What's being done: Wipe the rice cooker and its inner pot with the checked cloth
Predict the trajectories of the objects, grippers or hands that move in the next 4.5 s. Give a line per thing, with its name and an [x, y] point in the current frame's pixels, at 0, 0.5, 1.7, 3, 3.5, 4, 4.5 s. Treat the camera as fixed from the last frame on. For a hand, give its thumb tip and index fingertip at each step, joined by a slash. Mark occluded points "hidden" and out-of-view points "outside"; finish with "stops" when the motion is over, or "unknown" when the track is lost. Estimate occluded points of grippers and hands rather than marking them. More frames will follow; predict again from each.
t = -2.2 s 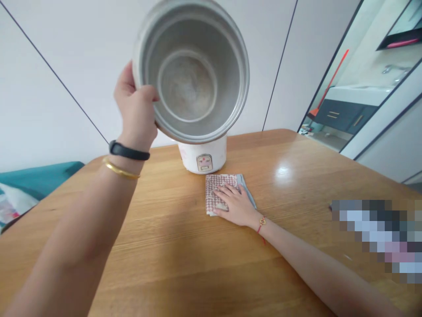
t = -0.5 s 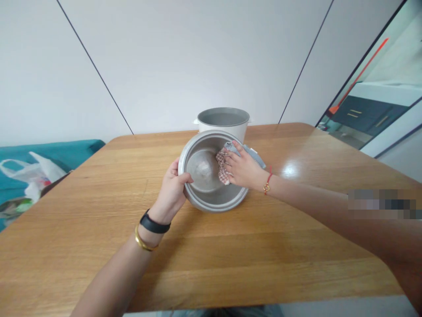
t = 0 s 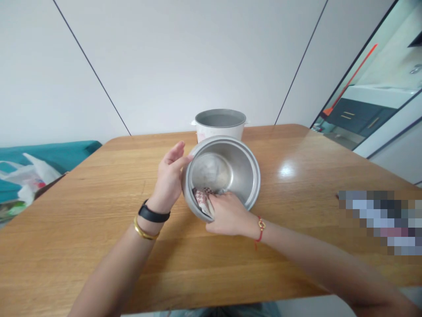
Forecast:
metal inner pot: [222, 178] [212, 172] [227, 165] [241, 167] [226, 160] [231, 160] [228, 165]
red-and-white checked cloth: [206, 201] hidden hidden [214, 149] [215, 143] [211, 191] [248, 166]
left hand: [194, 161]/[185, 148] [195, 184]/[185, 168] [207, 171]/[199, 162] [206, 187]/[195, 163] [203, 182]/[193, 157] [206, 182]/[203, 156] [195, 174]/[191, 150]

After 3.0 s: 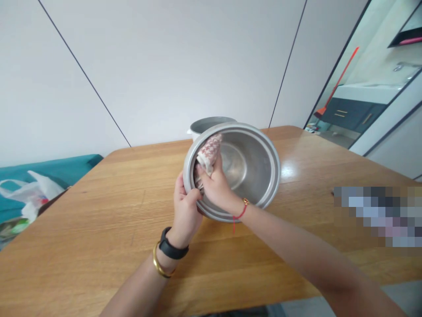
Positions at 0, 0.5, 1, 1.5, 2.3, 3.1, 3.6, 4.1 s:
metal inner pot: [233, 171] [218, 165] [223, 165] [221, 169] [217, 172] [214, 180] [212, 183] [208, 159]
red-and-white checked cloth: [208, 155] [210, 149] [208, 195] [241, 170] [262, 160] [211, 157] [205, 157] [263, 142]
left hand: [201, 192]/[190, 169] [198, 187]/[187, 164] [201, 186]/[197, 163] [191, 180]/[186, 157] [206, 221]/[198, 177] [200, 174]/[193, 185] [193, 179]/[186, 193] [169, 157]/[181, 153]
right hand: [205, 168]/[213, 139] [212, 155]/[202, 142] [200, 186]/[191, 180] [256, 176]/[240, 164] [248, 168]/[248, 153] [205, 178]/[202, 154] [203, 175]/[195, 156] [262, 134]/[236, 133]

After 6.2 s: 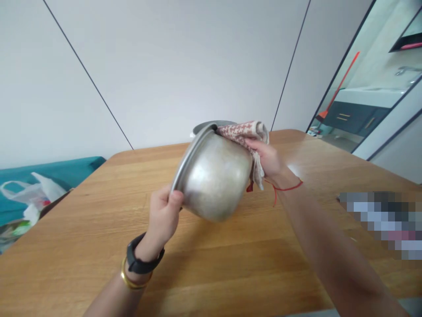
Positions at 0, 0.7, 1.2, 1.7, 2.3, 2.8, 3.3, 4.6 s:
metal inner pot: [212, 173] [230, 187] [280, 142] [274, 143] stops
white rice cooker: [212, 124] [212, 124] [212, 124] [216, 140] [204, 139] [207, 157] [212, 156] [220, 154]
red-and-white checked cloth: [249, 141] [233, 185] [223, 213] [223, 213] [215, 210] [228, 168] [194, 170] [210, 141]
left hand: [183, 185]/[181, 204] [222, 215]/[211, 228] [197, 170]/[194, 162] [199, 132]/[199, 136] [185, 139]/[183, 132] [192, 153]/[193, 140] [198, 147]/[197, 135] [202, 158]/[201, 137]
right hand: [240, 139]/[228, 132] [267, 184]/[262, 179] [295, 148]/[299, 146] [278, 152]/[281, 153] [226, 221]/[215, 214] [219, 175]/[222, 175] [191, 154]/[180, 148] [198, 153]/[196, 141]

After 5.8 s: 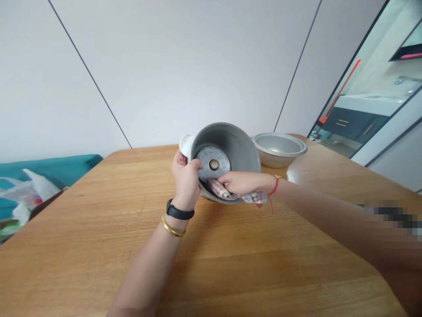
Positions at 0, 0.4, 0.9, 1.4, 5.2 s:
white rice cooker: [222, 162] [224, 165] [219, 173] [231, 178] [216, 166]
red-and-white checked cloth: [226, 190] [212, 179] [272, 154] hidden [246, 174]
left hand: [202, 165]/[199, 147] [204, 167]/[199, 148] [196, 157]/[191, 151] [209, 204]/[195, 173] [171, 139]/[170, 135]
right hand: [222, 191]/[218, 198] [222, 178]/[206, 174] [283, 161]/[277, 141] unknown

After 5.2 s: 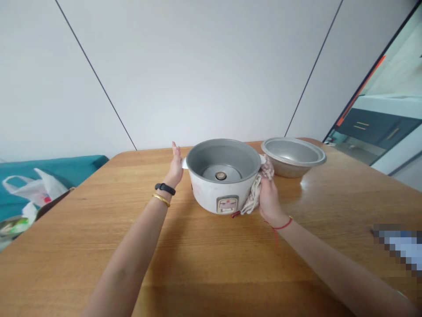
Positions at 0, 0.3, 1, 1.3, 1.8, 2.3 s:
metal inner pot: [293, 156] [293, 156] [303, 125] [252, 104] [224, 158] [245, 148]
white rice cooker: [223, 175] [223, 179] [223, 179] [223, 179] [223, 179] [240, 170]
red-and-white checked cloth: [257, 188] [271, 198] [284, 251] stops
left hand: [175, 145]/[174, 140] [160, 155]/[183, 155] [159, 163]/[179, 159] [160, 164]/[179, 160] [161, 165]/[178, 161] [194, 171]/[198, 168]
right hand: [259, 174]/[254, 166] [266, 221]/[259, 203] [328, 131]/[328, 128] [291, 119]/[288, 107] [254, 159]/[260, 150] [238, 174]/[241, 161]

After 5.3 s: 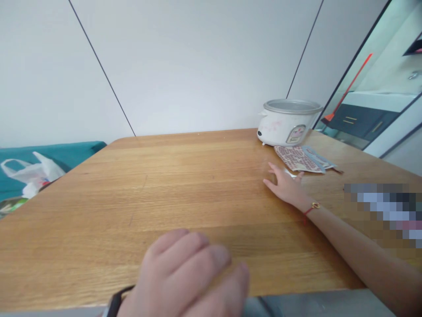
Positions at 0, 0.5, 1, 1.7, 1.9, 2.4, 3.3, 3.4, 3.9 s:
right hand: [266, 177]/[269, 162] [259, 181]/[258, 171] [261, 180]/[259, 175] [266, 177]/[264, 177] stops

